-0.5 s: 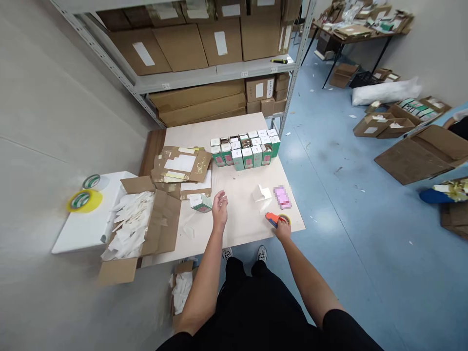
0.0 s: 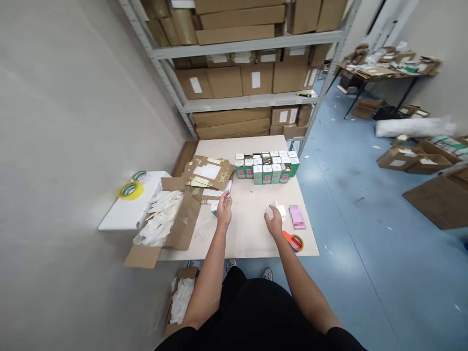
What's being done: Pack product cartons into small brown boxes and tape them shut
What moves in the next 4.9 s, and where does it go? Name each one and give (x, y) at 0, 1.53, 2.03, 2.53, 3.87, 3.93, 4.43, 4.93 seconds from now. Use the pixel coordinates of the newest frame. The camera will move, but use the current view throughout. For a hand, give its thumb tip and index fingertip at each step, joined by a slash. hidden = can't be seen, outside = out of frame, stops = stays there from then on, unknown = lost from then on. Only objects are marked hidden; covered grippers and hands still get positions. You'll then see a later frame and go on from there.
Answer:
small brown cardboard box: (210, 172) (212, 174) (210, 172) (207, 159) (238, 215) (238, 216) (239, 225) (244, 223)
left hand: (230, 198)/(229, 191) (198, 177)/(197, 173) (193, 170)/(192, 169) (182, 161)/(183, 156) (215, 220)/(209, 214) (216, 222)/(210, 217) (224, 229)/(218, 222) (228, 235)/(225, 225)
right hand: (267, 214)/(269, 206) (218, 184)/(222, 179) (220, 178)/(223, 175) (224, 165)/(229, 162) (263, 217)/(266, 211) (262, 218)/(266, 212) (257, 223)/(261, 215) (257, 223)/(263, 214)

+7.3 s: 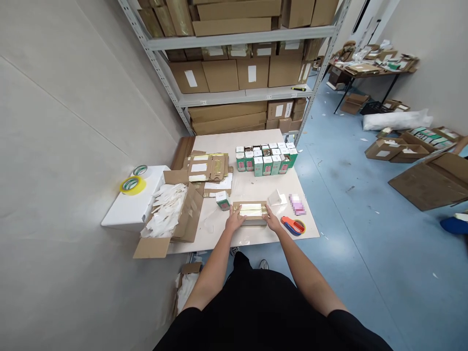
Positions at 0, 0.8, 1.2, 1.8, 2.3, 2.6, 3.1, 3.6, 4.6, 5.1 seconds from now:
orange and blue tape dispenser: (293, 226) (293, 226) (293, 226) (293, 226) (293, 226) (293, 226) (293, 226) (293, 226) (296, 220) (280, 208)

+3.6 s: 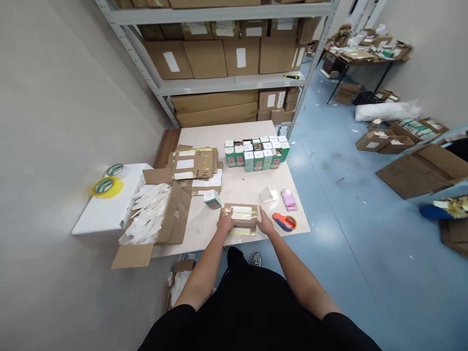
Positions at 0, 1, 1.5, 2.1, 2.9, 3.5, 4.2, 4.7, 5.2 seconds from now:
orange and blue tape dispenser: (284, 222) (288, 219) (272, 208) (248, 217) (250, 218) (247, 217) (242, 214) stops
left hand: (239, 223)/(232, 210) (238, 222)/(231, 210) (240, 223)/(233, 211) (235, 223)/(228, 210) (244, 208)/(240, 210) (239, 199)/(238, 200) (218, 208)/(219, 207) (220, 212)/(220, 212) (219, 215)/(220, 216)
right hand: (257, 222)/(259, 207) (286, 225)/(285, 221) (275, 216)/(270, 212) (249, 224)/(250, 224) (250, 225)/(251, 224) (248, 225)/(249, 223) (248, 218)/(244, 212) (244, 213)/(245, 209) (240, 214)/(243, 210)

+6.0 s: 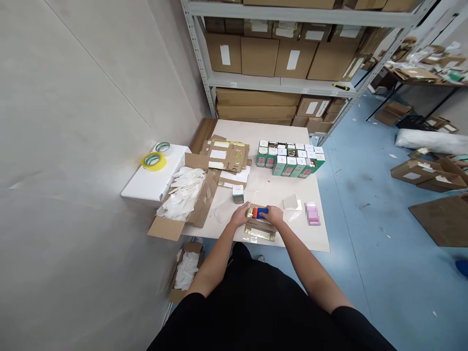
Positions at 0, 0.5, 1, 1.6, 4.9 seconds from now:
orange and blue tape dispenser: (260, 212) (269, 213) (301, 221) (290, 225) (308, 235)
right hand: (261, 213)/(266, 212) (268, 214)/(273, 213) (301, 223)/(307, 223) (285, 224)/(287, 224) unknown

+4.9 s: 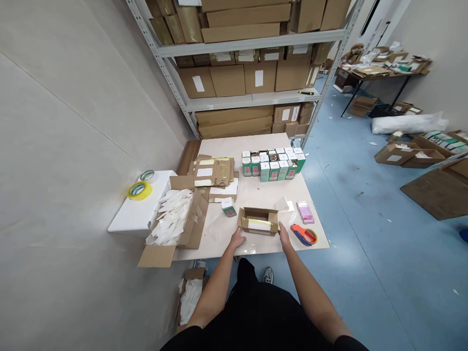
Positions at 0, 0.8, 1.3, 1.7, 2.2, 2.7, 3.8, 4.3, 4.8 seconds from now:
small brown cardboard box: hidden (258, 224) (259, 226) (261, 227) (259, 228) (244, 234) (195, 260) (194, 266) (206, 253)
handful of white paper strips: hidden hidden hidden hidden hidden hidden hidden (193, 200) (205, 205)

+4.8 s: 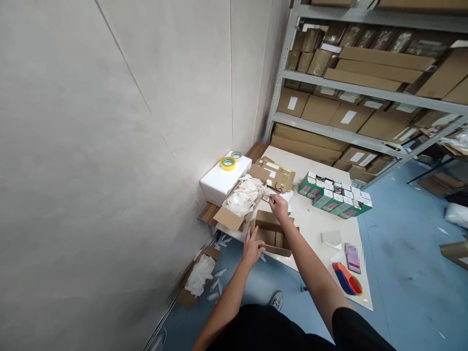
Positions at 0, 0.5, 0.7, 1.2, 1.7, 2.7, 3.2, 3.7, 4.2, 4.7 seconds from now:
small brown cardboard box: (272, 234) (311, 235) (323, 237) (315, 228) (311, 226) (311, 226) (311, 226) (311, 226) (319, 231) (313, 232)
green and white product carton: (286, 209) (286, 209) (286, 209) (286, 209) (286, 207) (287, 189) (318, 205) (326, 215) (339, 228) (339, 228)
handful of white paper strips: (266, 196) (291, 237) (303, 237) (303, 237) (303, 237) (303, 237) (303, 237) hidden hidden hidden
left hand: (262, 249)/(265, 246) (292, 247)/(294, 244) (301, 247)/(303, 245) (297, 242)/(302, 235) (281, 206)/(280, 199) (276, 191)/(276, 184) (301, 210)/(301, 204) unknown
right hand: (271, 198)/(267, 197) (310, 238)/(309, 230) (330, 238)/(328, 230) (319, 228)/(319, 222) (292, 207)/(289, 206) unknown

